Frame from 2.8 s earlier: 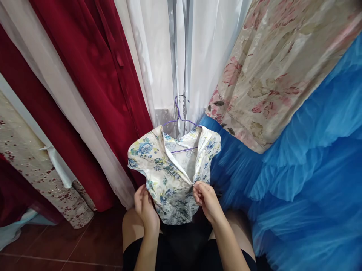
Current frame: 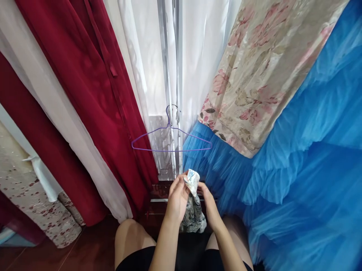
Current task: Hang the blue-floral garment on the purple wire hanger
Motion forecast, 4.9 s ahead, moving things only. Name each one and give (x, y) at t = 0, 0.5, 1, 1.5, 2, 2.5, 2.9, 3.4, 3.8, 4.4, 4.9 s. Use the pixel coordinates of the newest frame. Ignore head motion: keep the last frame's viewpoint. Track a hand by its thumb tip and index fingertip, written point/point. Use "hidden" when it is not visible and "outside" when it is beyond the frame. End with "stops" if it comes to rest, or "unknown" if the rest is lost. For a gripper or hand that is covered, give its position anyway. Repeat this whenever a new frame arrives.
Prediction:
blue-floral white garment: (193, 205) (201, 224) (202, 182) (185, 180) (171, 174) (174, 174) (177, 175) (182, 175) (183, 170) (137, 207) (184, 175)
purple wire hanger: (171, 138) (171, 138) (171, 138) (171, 138) (166, 134) (168, 134) (172, 133) (171, 132) (165, 125) (144, 155) (191, 119)
left hand: (184, 176)/(187, 178) (193, 216)/(196, 211) (180, 192)/(178, 196) (156, 184)/(152, 187) (135, 147)/(135, 141) (132, 152)/(133, 151) (147, 161)/(147, 159) (155, 129)/(160, 126) (148, 132)/(147, 132) (169, 132)/(173, 152) (142, 152)/(156, 152)
right hand: (203, 187)/(194, 182) (198, 204)/(204, 215) (217, 139)/(217, 139) (199, 142)/(195, 137) (194, 144)/(195, 144) (200, 140)/(202, 143) (210, 134)/(210, 137) (207, 138)/(207, 145) (201, 126)/(202, 134) (189, 159)/(186, 161) (221, 137)/(219, 141)

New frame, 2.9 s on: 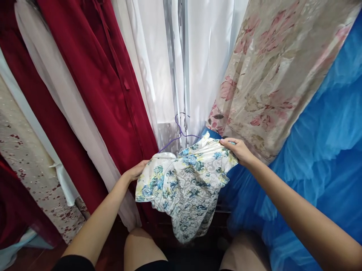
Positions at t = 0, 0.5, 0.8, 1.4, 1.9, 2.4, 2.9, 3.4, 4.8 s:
blue-floral white garment: (187, 184) (192, 185) (193, 179) (148, 217) (194, 184) (193, 188) (186, 186) (194, 180) (201, 186)
purple wire hanger: (181, 142) (180, 141) (174, 134) (154, 165) (200, 129) (186, 145) (186, 148) stops
left hand: (156, 169)/(157, 167) (164, 137)/(169, 134) (157, 141)/(157, 140) (178, 141)/(182, 160) (151, 160)/(165, 160) (179, 200)/(174, 191) (173, 205)/(161, 196) (195, 206)/(196, 209) (166, 182)/(167, 182)
right hand: (220, 142)/(220, 145) (217, 146)/(217, 153) (210, 134)/(211, 142) (198, 168)/(196, 170) (231, 145)/(229, 149) (237, 163)/(237, 160) (190, 197)/(193, 211) (192, 178)/(190, 186) (210, 193)/(208, 197)

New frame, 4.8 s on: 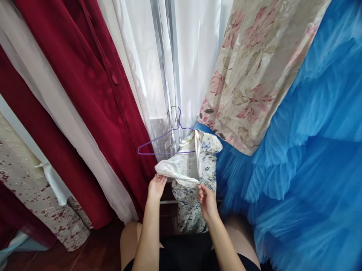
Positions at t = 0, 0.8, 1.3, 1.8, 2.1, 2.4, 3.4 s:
blue-floral white garment: (193, 177) (193, 216) (189, 204) (178, 183) (182, 180) (184, 179) (185, 180)
purple wire hanger: (171, 140) (171, 140) (171, 140) (171, 140) (171, 140) (184, 134) (177, 134)
left hand: (160, 176)/(160, 175) (191, 188)/(193, 183) (167, 197)/(167, 200) (145, 161)/(144, 157) (159, 142)/(162, 143) (169, 142)/(168, 145) (146, 146)/(148, 144)
right hand: (202, 183)/(199, 187) (192, 198)/(189, 204) (205, 182)/(215, 184) (202, 154)/(198, 145) (197, 156)/(194, 152) (206, 152)/(207, 140) (211, 139)/(203, 146)

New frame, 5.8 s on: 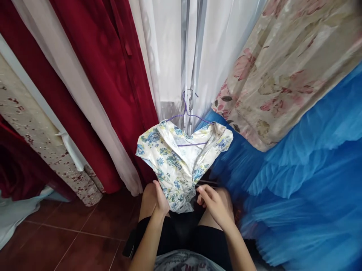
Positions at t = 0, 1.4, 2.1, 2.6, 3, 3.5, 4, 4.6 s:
blue-floral white garment: hidden (188, 161) (182, 159) (187, 167) (198, 188) (206, 203) (203, 192) (201, 168)
right hand: (200, 187)/(199, 196) (190, 130)/(190, 136) (187, 149)/(188, 155) (193, 166)/(191, 171) (191, 176)/(190, 169) (213, 181)/(215, 185) (222, 171)/(219, 169) (211, 125)/(213, 126)

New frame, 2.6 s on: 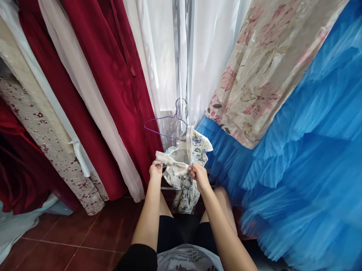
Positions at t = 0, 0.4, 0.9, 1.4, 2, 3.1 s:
blue-floral white garment: (187, 167) (196, 183) (205, 196) (201, 187) (198, 165) (184, 154)
left hand: (156, 157)/(159, 159) (191, 159)/(193, 160) (196, 193)/(193, 194) (180, 181)/(176, 189) (183, 173)/(184, 166) (156, 125)/(156, 124)
right hand: (192, 164)/(190, 170) (190, 173)/(189, 167) (208, 175)/(211, 179) (217, 167)/(214, 166) (205, 129)/(207, 130) (202, 132)/(201, 130)

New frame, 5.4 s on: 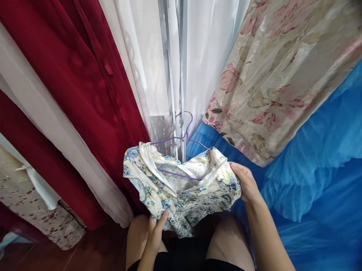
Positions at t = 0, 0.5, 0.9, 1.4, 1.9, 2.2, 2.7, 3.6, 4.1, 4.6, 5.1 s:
blue-floral white garment: (182, 188) (183, 187) (174, 186) (181, 182) (180, 181) (182, 182) (186, 177) (183, 172) (185, 170) (190, 179) (208, 198)
purple wire hanger: (182, 149) (184, 144) (177, 144) (182, 143) stops
right hand: (229, 163)/(222, 166) (232, 157)/(228, 163) (222, 155)/(216, 160) (199, 182)/(198, 189) (181, 198)/(185, 205) (185, 195)/(190, 203) (184, 195)/(186, 201) (189, 160)/(189, 165) (183, 164)/(188, 169) (175, 192)/(179, 196) (187, 195)/(188, 197)

